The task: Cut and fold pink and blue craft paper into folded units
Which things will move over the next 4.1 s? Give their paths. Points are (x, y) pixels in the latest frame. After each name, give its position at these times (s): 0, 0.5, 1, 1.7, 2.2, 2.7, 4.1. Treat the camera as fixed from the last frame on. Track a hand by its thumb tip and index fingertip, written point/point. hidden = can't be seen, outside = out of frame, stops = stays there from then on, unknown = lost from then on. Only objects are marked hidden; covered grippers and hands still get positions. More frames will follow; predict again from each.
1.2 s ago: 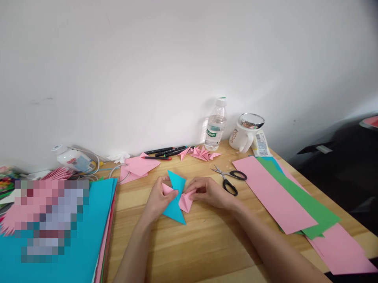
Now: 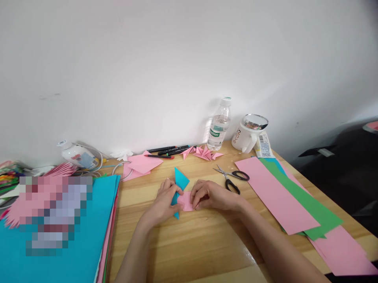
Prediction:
left hand: (180, 207)/(184, 198) (179, 208)/(183, 198) (179, 208)/(184, 198) (179, 207)/(183, 197) (180, 207)/(183, 197) (181, 205)/(184, 197) (186, 200)/(182, 195)
right hand: (192, 209)/(192, 213) (192, 208)/(192, 212) (189, 197)/(187, 198) stops

